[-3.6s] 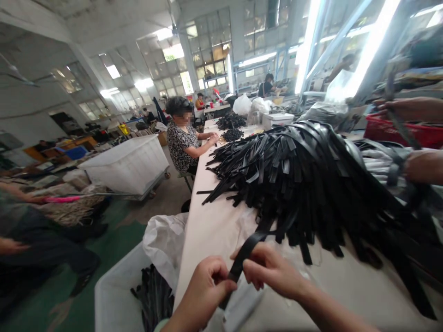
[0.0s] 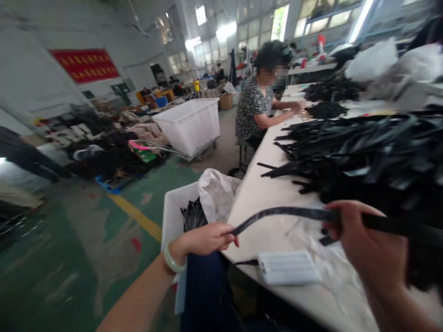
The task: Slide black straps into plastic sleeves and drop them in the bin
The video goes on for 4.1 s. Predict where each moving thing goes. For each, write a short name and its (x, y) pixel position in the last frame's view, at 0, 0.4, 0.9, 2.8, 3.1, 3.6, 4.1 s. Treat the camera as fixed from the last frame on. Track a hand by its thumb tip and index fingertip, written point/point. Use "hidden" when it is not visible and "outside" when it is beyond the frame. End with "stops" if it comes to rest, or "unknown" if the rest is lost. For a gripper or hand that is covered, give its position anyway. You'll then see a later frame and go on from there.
black strap: (322, 215) (309, 232) (351, 238) (257, 260) (258, 266) (264, 289) (278, 260)
translucent plastic sleeve: (242, 227) (252, 243) (278, 253) (227, 253) (232, 254) (250, 270) (230, 251)
left hand: (238, 239)/(240, 247) (256, 257)/(259, 260) (275, 254)/(270, 269) (223, 259)/(220, 264) (226, 264)/(224, 270) (256, 294)/(249, 289) (207, 255)/(206, 261)
right hand: (339, 210)/(324, 214) (330, 209)/(321, 225) (308, 223)/(281, 232) (263, 262)/(255, 270) (265, 268)/(256, 274) (253, 280)/(256, 290) (283, 261)/(283, 266)

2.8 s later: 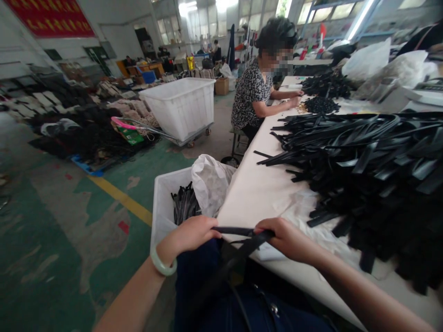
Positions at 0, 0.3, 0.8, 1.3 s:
black strap: (258, 236) (259, 241) (265, 260) (279, 235)
translucent plastic sleeve: (228, 231) (233, 232) (252, 245) (233, 229)
left hand: (224, 236)/(221, 241) (227, 241)/(224, 246) (258, 265)/(251, 261) (210, 233)/(208, 238)
right hand: (263, 238)/(256, 245) (266, 243)/(258, 248) (255, 253)/(258, 261) (283, 236)/(281, 241)

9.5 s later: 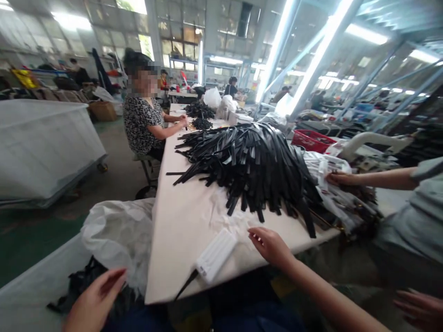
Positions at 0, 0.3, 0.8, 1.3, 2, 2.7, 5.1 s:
translucent plastic sleeve: hidden (229, 214) (224, 190) (199, 197) (211, 256) (237, 265) (229, 236)
left hand: (126, 277)/(126, 273) (214, 220)/(223, 215) (220, 190)/(218, 191) (191, 192)/(175, 189) (202, 301)/(197, 285) (236, 230)/(236, 237) (231, 217)/(220, 235)
right hand: (252, 237)/(247, 234) (251, 245)/(246, 226) (226, 210)/(224, 198) (224, 201)/(218, 195) (220, 218)/(210, 229) (224, 245)/(229, 258) (277, 184)/(279, 183)

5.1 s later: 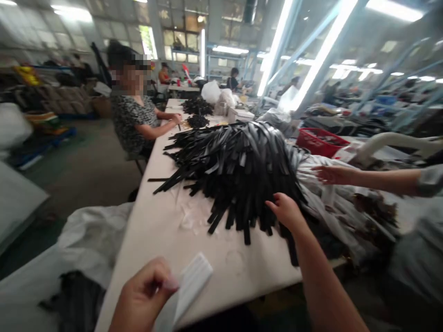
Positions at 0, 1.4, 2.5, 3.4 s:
translucent plastic sleeve: (168, 312) outside hidden outside
black strap: hidden (187, 227) (181, 248) (211, 263)
left hand: (180, 275)/(165, 299) (167, 295)/(167, 303) unknown
right hand: (268, 202)/(271, 201) (163, 277)/(154, 280) (161, 296)/(148, 285) (194, 263)/(170, 264)

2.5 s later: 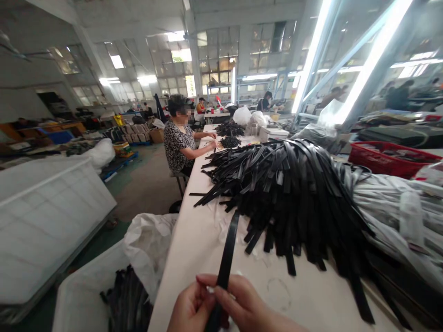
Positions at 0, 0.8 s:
black strap: (229, 247) (258, 264)
right hand: (217, 280)/(204, 273) (244, 257)/(223, 257)

